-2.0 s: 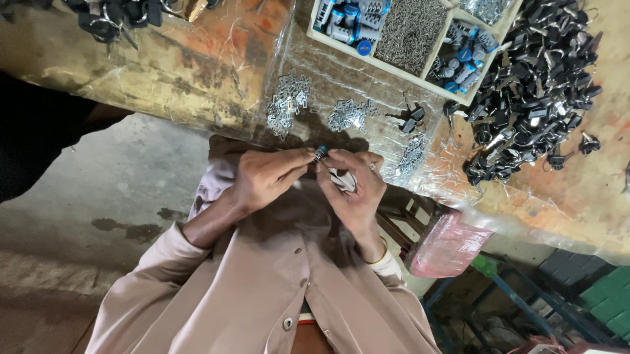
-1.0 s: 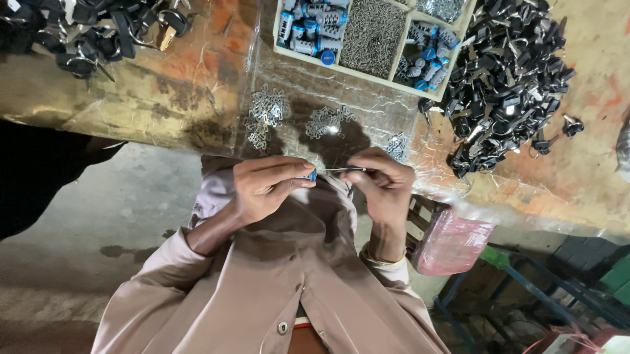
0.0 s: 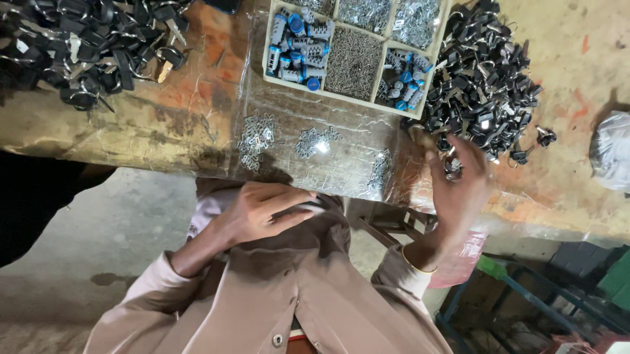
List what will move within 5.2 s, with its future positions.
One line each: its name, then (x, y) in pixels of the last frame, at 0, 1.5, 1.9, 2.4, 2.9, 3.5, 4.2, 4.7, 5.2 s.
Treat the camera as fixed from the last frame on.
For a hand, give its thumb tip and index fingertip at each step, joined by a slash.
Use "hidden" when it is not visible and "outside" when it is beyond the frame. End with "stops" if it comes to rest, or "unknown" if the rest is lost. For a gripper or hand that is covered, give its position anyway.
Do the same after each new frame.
grey lock cylinder with blue cap: hidden (364, 50) (345, 49) (345, 57) (343, 63) (347, 60) (347, 63) (345, 65) (343, 66)
left hand: (307, 214)/(308, 195) (357, 62)/(367, 39) (337, 64)/(343, 41) (341, 69)/(341, 48) (343, 72)/(339, 53) (341, 72)/(340, 53) (343, 74)/(339, 56) stops
right hand: (435, 156)/(453, 136) (376, 98)/(381, 84) (369, 65)/(371, 56) (362, 62)/(362, 51) (358, 62)/(359, 52) (359, 73)/(364, 62) (361, 65)/(364, 53) (357, 68)/(358, 58) (354, 65)/(354, 57)

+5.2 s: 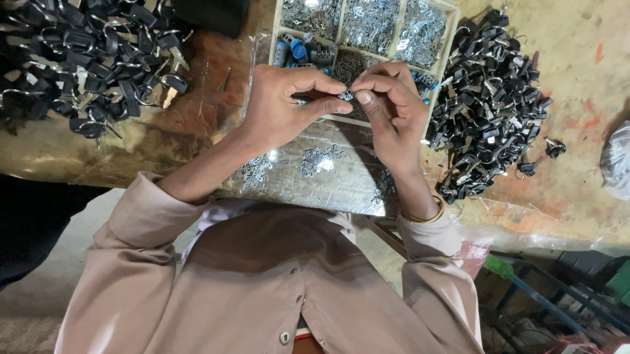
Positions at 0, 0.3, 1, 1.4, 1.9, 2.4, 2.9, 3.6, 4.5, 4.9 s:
right hand: (357, 93)/(357, 86) (355, 95)/(354, 88) (351, 99)/(350, 90) (351, 101)/(354, 91) (366, 89)/(369, 83) (369, 86)/(375, 83) (374, 85)/(379, 80) (357, 100)/(362, 93) (370, 86)/(368, 75) (369, 86)/(376, 85)

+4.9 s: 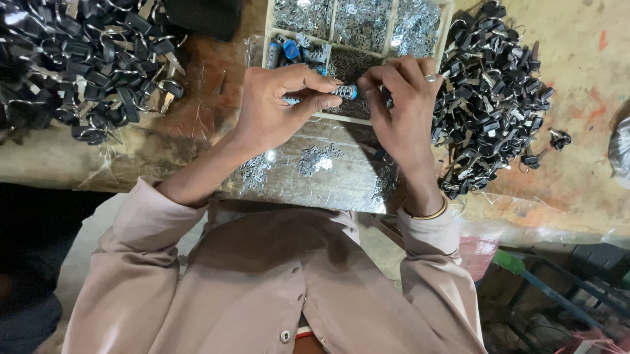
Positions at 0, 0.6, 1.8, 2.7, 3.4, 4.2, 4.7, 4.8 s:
grey lock cylinder with blue cap: (345, 91) (342, 93) (344, 92) (342, 91) (264, 171) (306, 203) stops
left hand: (335, 97)/(331, 86) (335, 100)/(332, 88) (334, 99)/(329, 88) (334, 97)/(328, 87) (259, 179)/(251, 162) (298, 213)/(296, 200) stops
right hand: (363, 83)/(369, 82) (350, 89)/(349, 82) (356, 87)/(360, 84) (376, 163)/(380, 152) (287, 211)/(290, 188) (318, 207)/(331, 195) (318, 217)/(320, 208) (337, 208)/(339, 199)

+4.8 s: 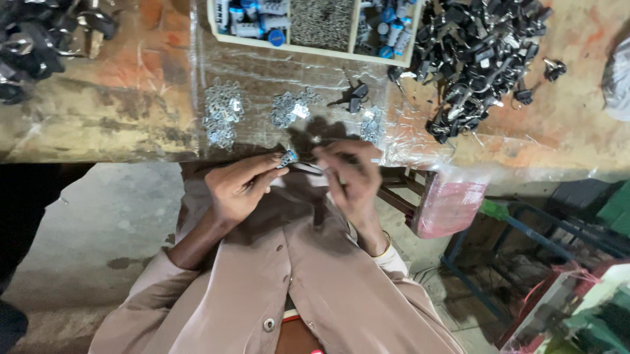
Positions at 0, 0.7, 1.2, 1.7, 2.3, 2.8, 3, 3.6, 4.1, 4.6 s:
grey lock cylinder with blue cap: (286, 159) (280, 155) (279, 154) (278, 154) (233, 158) (240, 159) (235, 160) (269, 159) stops
left hand: (278, 169)/(273, 157) (273, 166)/(267, 151) (272, 167)/(268, 152) (273, 168)/(269, 153) (231, 173)/(221, 159) (239, 174)/(227, 162) (235, 173)/(223, 161) (264, 172)/(258, 159) stops
right hand: (319, 160)/(320, 150) (325, 175)/(327, 170) (292, 161)/(321, 140) (286, 162)/(306, 144) (258, 145)/(255, 123) (254, 176)/(256, 136) (259, 167)/(268, 130) (290, 168)/(289, 159) (282, 165)/(291, 158) (302, 160)/(307, 137)

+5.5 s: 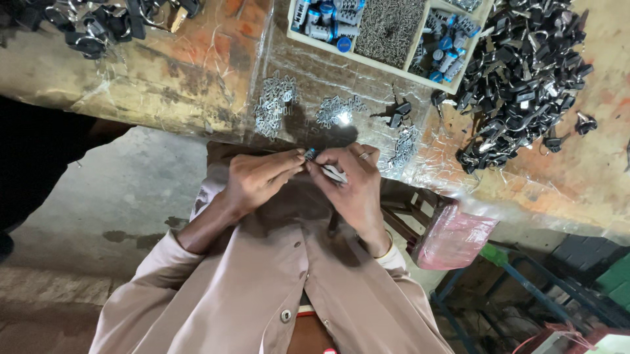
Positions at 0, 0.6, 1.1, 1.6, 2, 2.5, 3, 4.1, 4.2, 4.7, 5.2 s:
grey lock cylinder with blue cap: (308, 155) (313, 156) (319, 156) (321, 158) (317, 156) (318, 154) (318, 154) (323, 166) (322, 165) (321, 167) hidden
black-headed keys on a ring: (398, 113) (398, 113) (398, 113) (398, 113) (398, 113) (398, 113) (398, 113) (380, 165) (357, 164) (334, 167) hidden
left hand: (296, 166)/(297, 156) (304, 168)/(303, 152) (304, 169)/(307, 157) (313, 168)/(310, 154) (307, 166)/(307, 152) (309, 165)/(306, 150) (308, 168)/(307, 152) (309, 161)/(323, 155) (309, 159)/(322, 154) (315, 169)/(319, 160) (329, 190)/(324, 170)
right hand: (308, 164)/(322, 155) (330, 167)/(331, 160) (321, 170)/(331, 153) (369, 170)/(389, 156) (365, 174)/(397, 151) (357, 181)/(361, 176) (324, 165)/(330, 158) (377, 166)/(385, 154) (358, 170)/(363, 157) (330, 173)/(337, 161) (488, 131)/(510, 125)

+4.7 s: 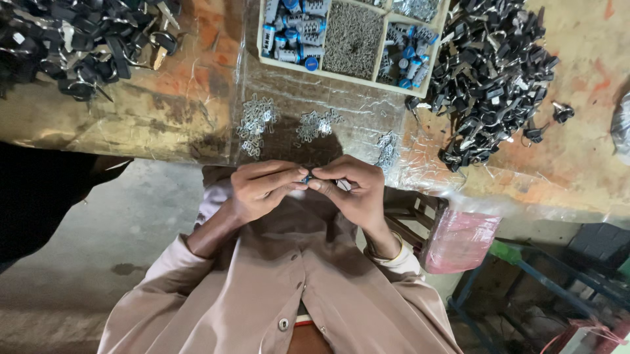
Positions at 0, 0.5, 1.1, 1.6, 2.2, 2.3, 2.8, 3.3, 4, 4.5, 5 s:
grey lock cylinder with blue cap: hidden hidden hidden hidden hidden hidden (401, 47) (338, 24) (340, 31) (346, 29) (343, 39)
left hand: (300, 181)/(301, 172) (314, 199)/(307, 181) (323, 175)/(324, 165) (398, 72)/(405, 59) (428, 65)/(429, 52) (425, 65)/(428, 57) (404, 53)/(409, 44) (341, 38)/(350, 16) (337, 43)/(341, 18) (338, 41)/(340, 19) (340, 49)/(340, 26)
right hand: (314, 184)/(319, 171) (449, 129)/(467, 121) (429, 122)/(441, 103) (441, 121)/(450, 110) (412, 128)/(424, 116) (424, 111)/(435, 95) (463, 125)/(471, 128) (382, 112)/(392, 104) (364, 49)/(368, 37) (375, 38)/(377, 26) (360, 44)/(358, 30)

